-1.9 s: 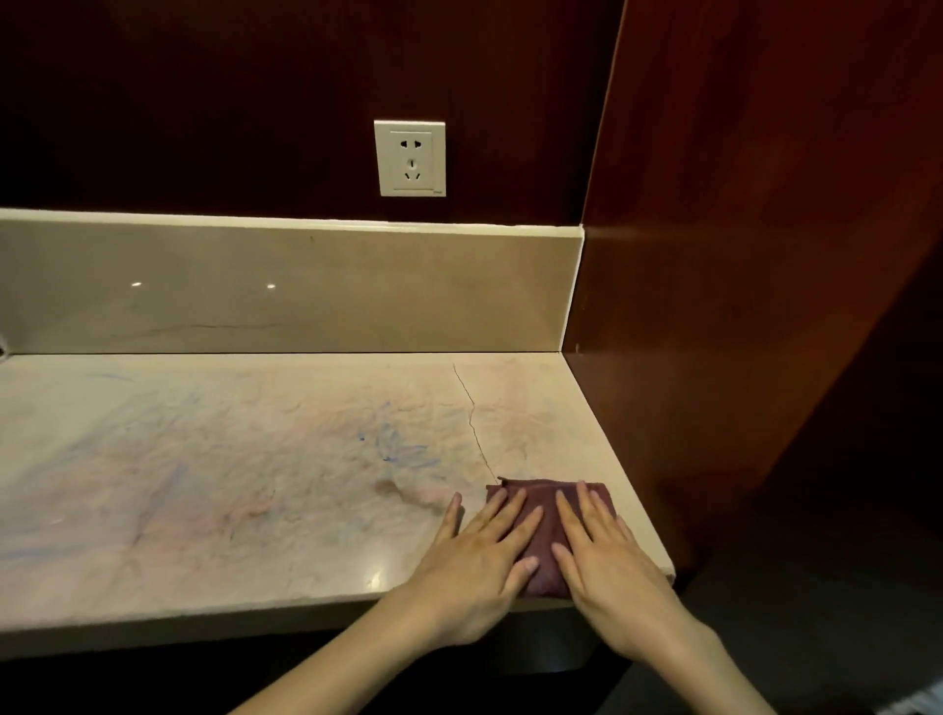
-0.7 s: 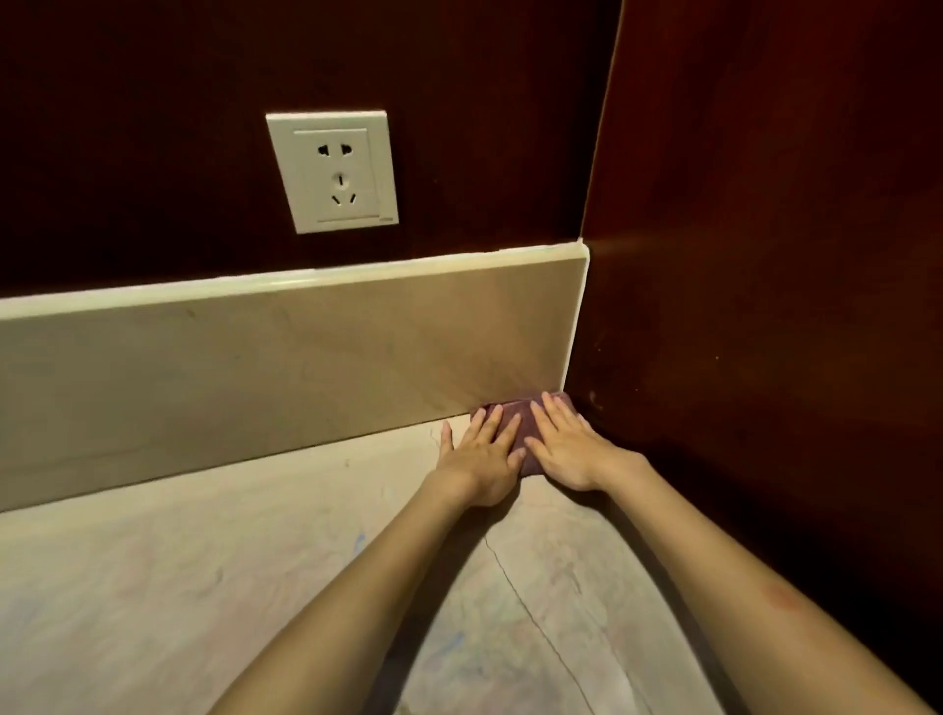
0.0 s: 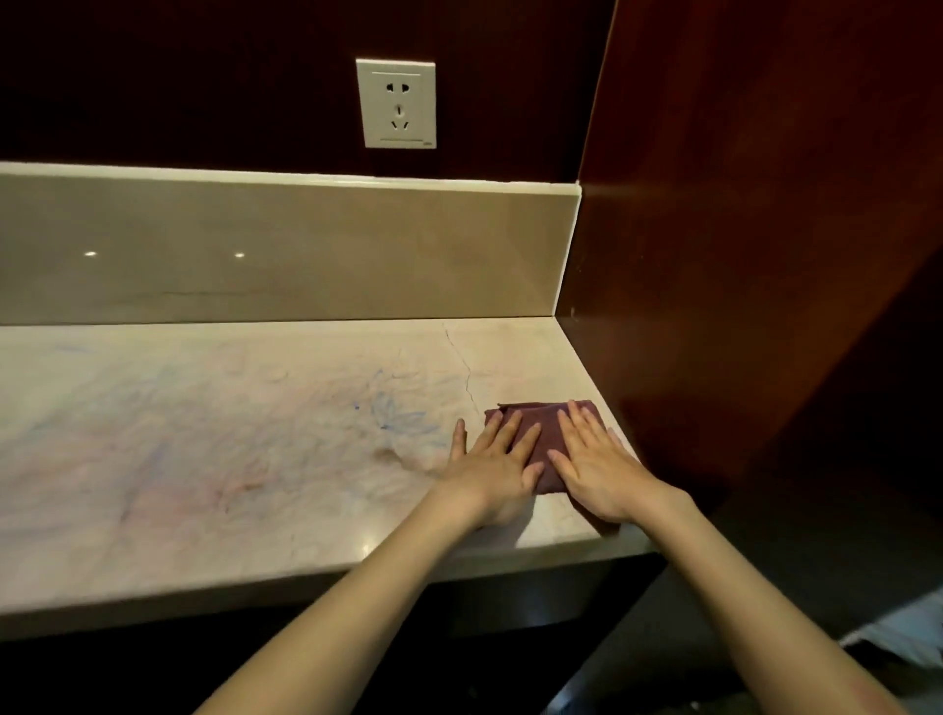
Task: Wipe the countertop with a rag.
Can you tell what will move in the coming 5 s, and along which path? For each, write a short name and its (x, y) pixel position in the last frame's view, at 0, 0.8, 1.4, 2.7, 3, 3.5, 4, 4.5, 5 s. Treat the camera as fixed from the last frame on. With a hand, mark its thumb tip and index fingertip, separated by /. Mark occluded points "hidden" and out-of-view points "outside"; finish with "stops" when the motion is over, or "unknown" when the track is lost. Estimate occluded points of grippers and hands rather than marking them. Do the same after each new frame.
purple rag: (545, 445) (530, 450) (489, 341) (466, 459) (461, 515) (441, 463) (409, 360) (406, 340) (394, 370)
left hand: (539, 456)/(535, 417) (520, 462)/(523, 420) (477, 343)/(483, 322) (453, 475)/(462, 428) (445, 538)/(453, 476) (425, 473)/(435, 428) (393, 366)/(405, 340) (388, 344)/(401, 322) (376, 375)/(388, 347)
right hand: (550, 446)/(561, 406) (529, 448)/(547, 406) (490, 340)/(506, 319) (468, 467)/(466, 421) (464, 524)/(458, 462) (432, 469)/(441, 420) (403, 362)/(413, 334) (398, 340)/(407, 316) (386, 371)/(396, 343)

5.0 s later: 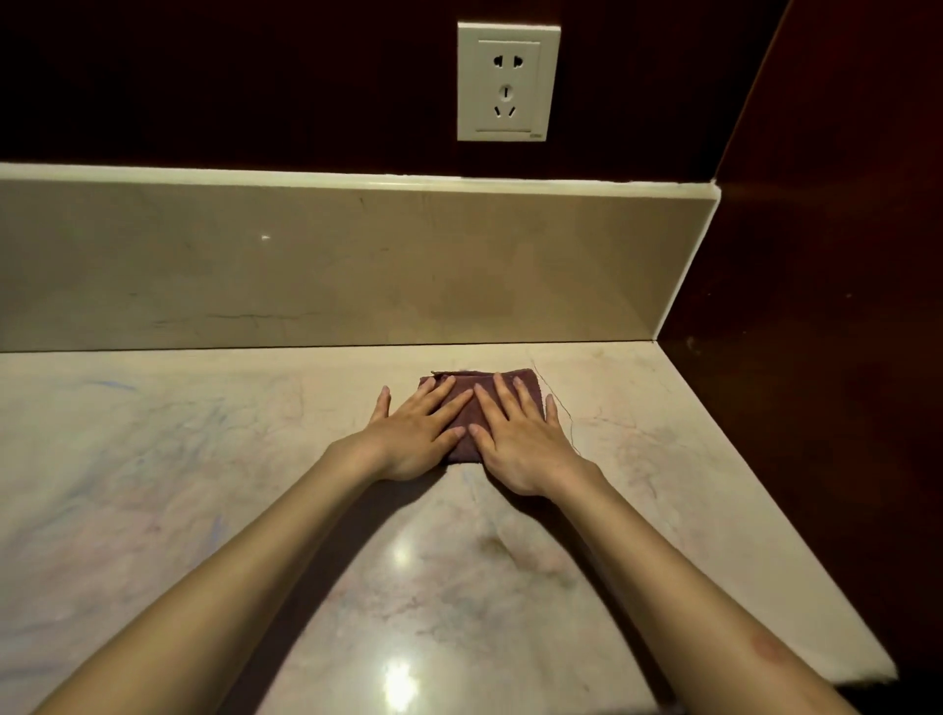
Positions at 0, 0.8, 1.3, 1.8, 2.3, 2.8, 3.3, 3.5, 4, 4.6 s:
purple rag: (479, 416) (487, 617) (490, 661) (460, 490) (435, 375) (434, 376) (419, 482) (404, 559) (360, 714) (344, 516)
left hand: (460, 425)/(469, 386) (464, 650)/(470, 562) (461, 692)/(469, 598) (440, 502)/(450, 449) (421, 381)/(431, 349) (419, 382)/(430, 351) (396, 495)/(413, 441) (378, 575)/(401, 507) outside/(363, 635) (314, 525)/(346, 471)
right hand: (473, 420)/(478, 380) (481, 643)/(485, 551) (479, 695)/(486, 586) (453, 499)/(462, 441) (430, 378)/(437, 343) (429, 379)/(438, 343) (409, 491)/(423, 434) (391, 573)/(409, 497) outside/(376, 624) (326, 523)/(359, 460)

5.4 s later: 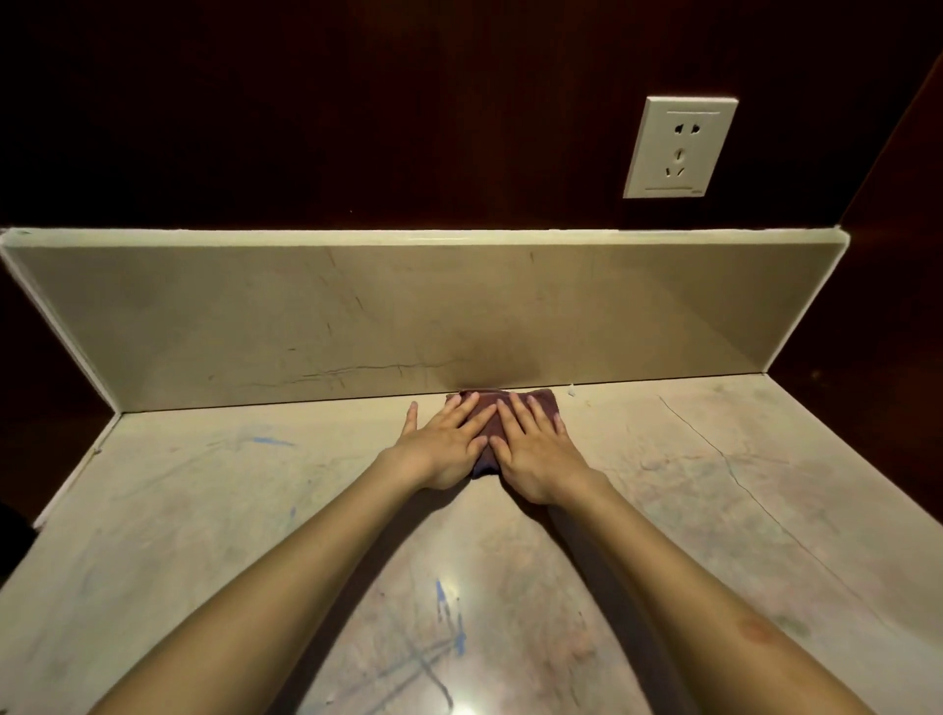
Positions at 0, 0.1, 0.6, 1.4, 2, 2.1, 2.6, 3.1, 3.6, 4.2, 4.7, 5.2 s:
purple rag: (497, 429) (496, 424) (497, 448) (539, 696) outside outside (453, 538) (424, 442) (421, 431) (409, 570) outside outside
left hand: (483, 431)/(492, 401) (482, 425)/(492, 395) (484, 452)/(491, 417) outside/(521, 625) outside/(533, 709) outside/(515, 671) (431, 546)/(447, 492) (405, 444)/(420, 410) (403, 434)/(419, 401) (384, 584)/(403, 521) outside outside
right hand: (493, 434)/(502, 396) (492, 426)/(502, 392) (493, 453)/(500, 413) outside/(533, 613) outside/(539, 689) outside/(523, 649) (443, 545)/(457, 483) (415, 445)/(430, 405) (414, 432)/(428, 395) (398, 582)/(415, 509) outside outside

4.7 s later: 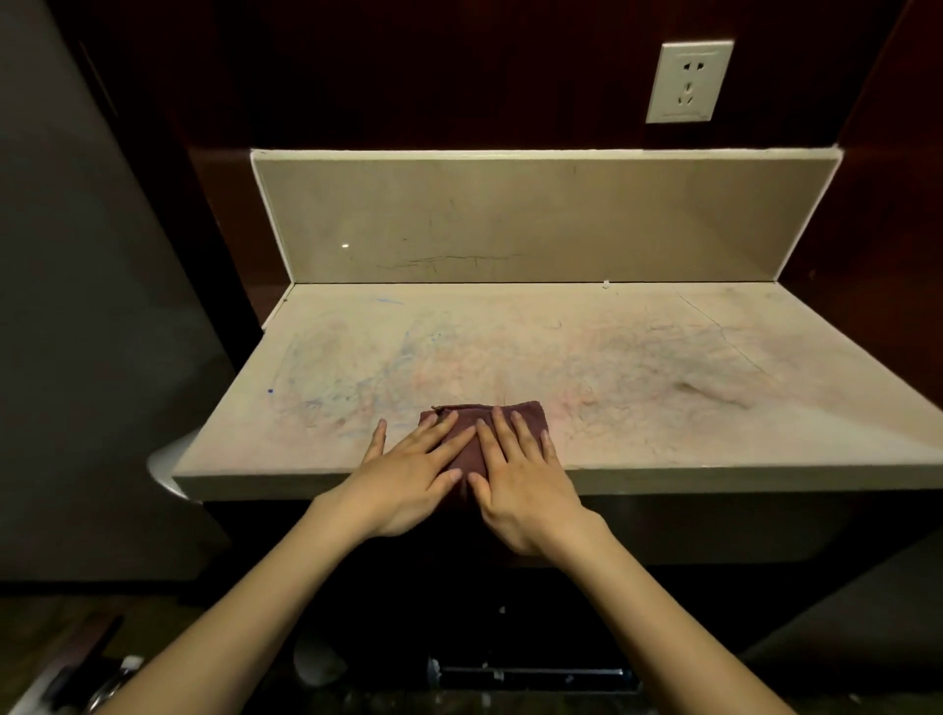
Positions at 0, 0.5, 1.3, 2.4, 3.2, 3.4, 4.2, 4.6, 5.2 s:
purple rag: (477, 450) (477, 457) (442, 343) (416, 320) (390, 440) (385, 462) (373, 396) (374, 339) (374, 302)
left hand: (459, 466)/(473, 420) (459, 469)/(471, 425) (426, 345)/(439, 322) (401, 320)/(415, 301) (371, 446)/(389, 405) (363, 471)/(383, 427) (348, 393)/(370, 363) (355, 335)/(373, 314) (359, 298)/(374, 283)
right hand: (469, 464)/(481, 410) (465, 468)/(480, 416) (433, 343)/(446, 316) (408, 318)/(423, 297) (382, 440)/(401, 397) (373, 471)/(392, 420) (364, 396)/(380, 360) (368, 338)/(381, 313) (369, 300)/(382, 282)

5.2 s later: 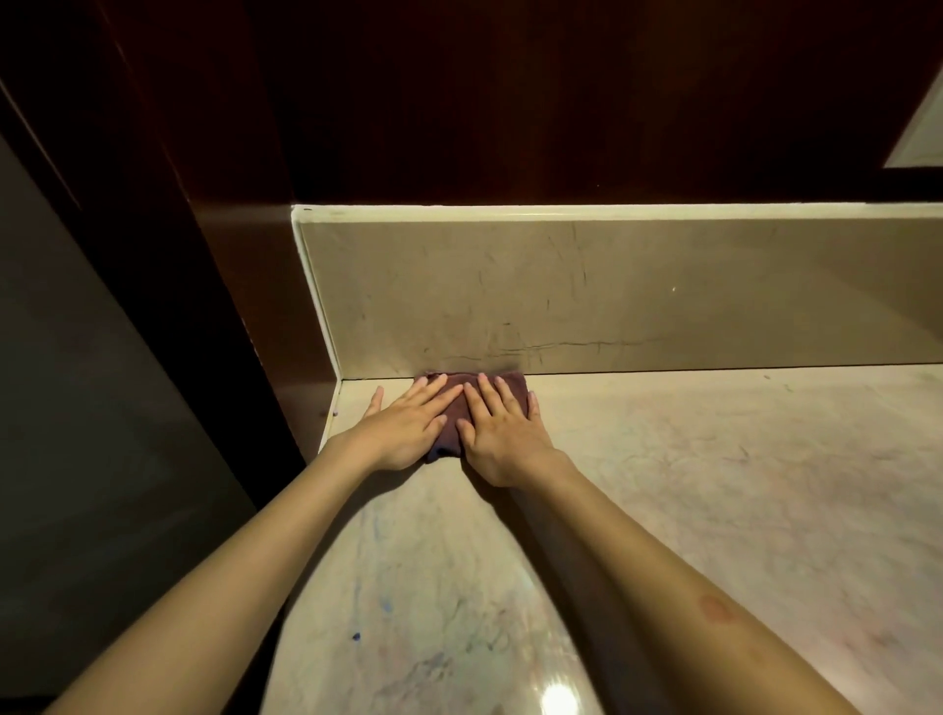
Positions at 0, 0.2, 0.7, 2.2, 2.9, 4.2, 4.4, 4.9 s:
purple rag: (463, 413) (464, 414) (453, 523) (432, 591) (398, 416) (358, 671) outside outside
left hand: (444, 410)/(458, 380) (444, 413)/(457, 382) (421, 527)/(440, 475) (400, 596)/(424, 529) (385, 428)/(392, 380) (318, 692)/(348, 598) outside/(340, 700) outside
right hand: (460, 415)/(467, 378) (459, 415)/(468, 379) (444, 541)/(452, 476) (419, 613)/(432, 529) (388, 426)/(398, 384) (345, 711)/(351, 603) outside/(346, 710) outside

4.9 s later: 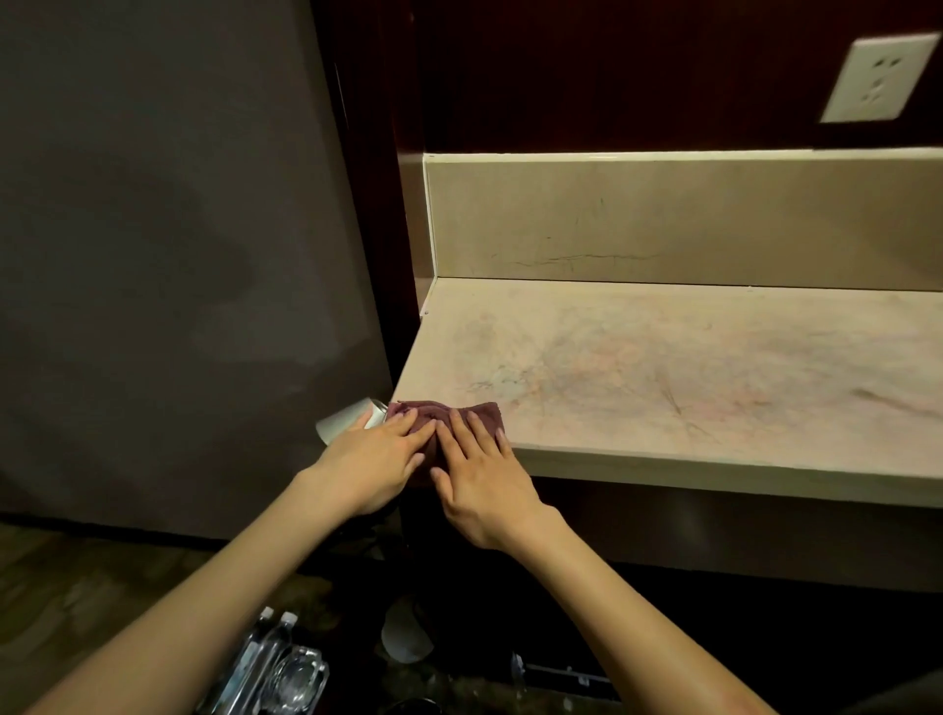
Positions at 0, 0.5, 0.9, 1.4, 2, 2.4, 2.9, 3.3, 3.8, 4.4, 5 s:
purple rag: (442, 444) (462, 382) (475, 328) (467, 297) (454, 326) (438, 377) (437, 427) (458, 397) (465, 309) (459, 294) (571, 299)
left hand: (423, 445)/(437, 407) (444, 376)/(459, 352) (462, 320)/(473, 303) (461, 300)/(463, 277) (444, 327)/(448, 303) (427, 374)/(436, 344) (416, 448)/(418, 436) (444, 390)/(457, 368) (443, 320)/(451, 291) (447, 322)/(451, 305) (465, 325)/(462, 313)
right hand: (434, 462)/(440, 412) (455, 386)/(464, 353) (470, 328)/(476, 306) (462, 297)/(466, 281) (450, 326)/(445, 306) (437, 379)/(430, 349) (437, 446)/(427, 400) (448, 404)/(453, 373) (458, 315)/(467, 293) (440, 293)/(436, 275) (551, 299)/(547, 278)

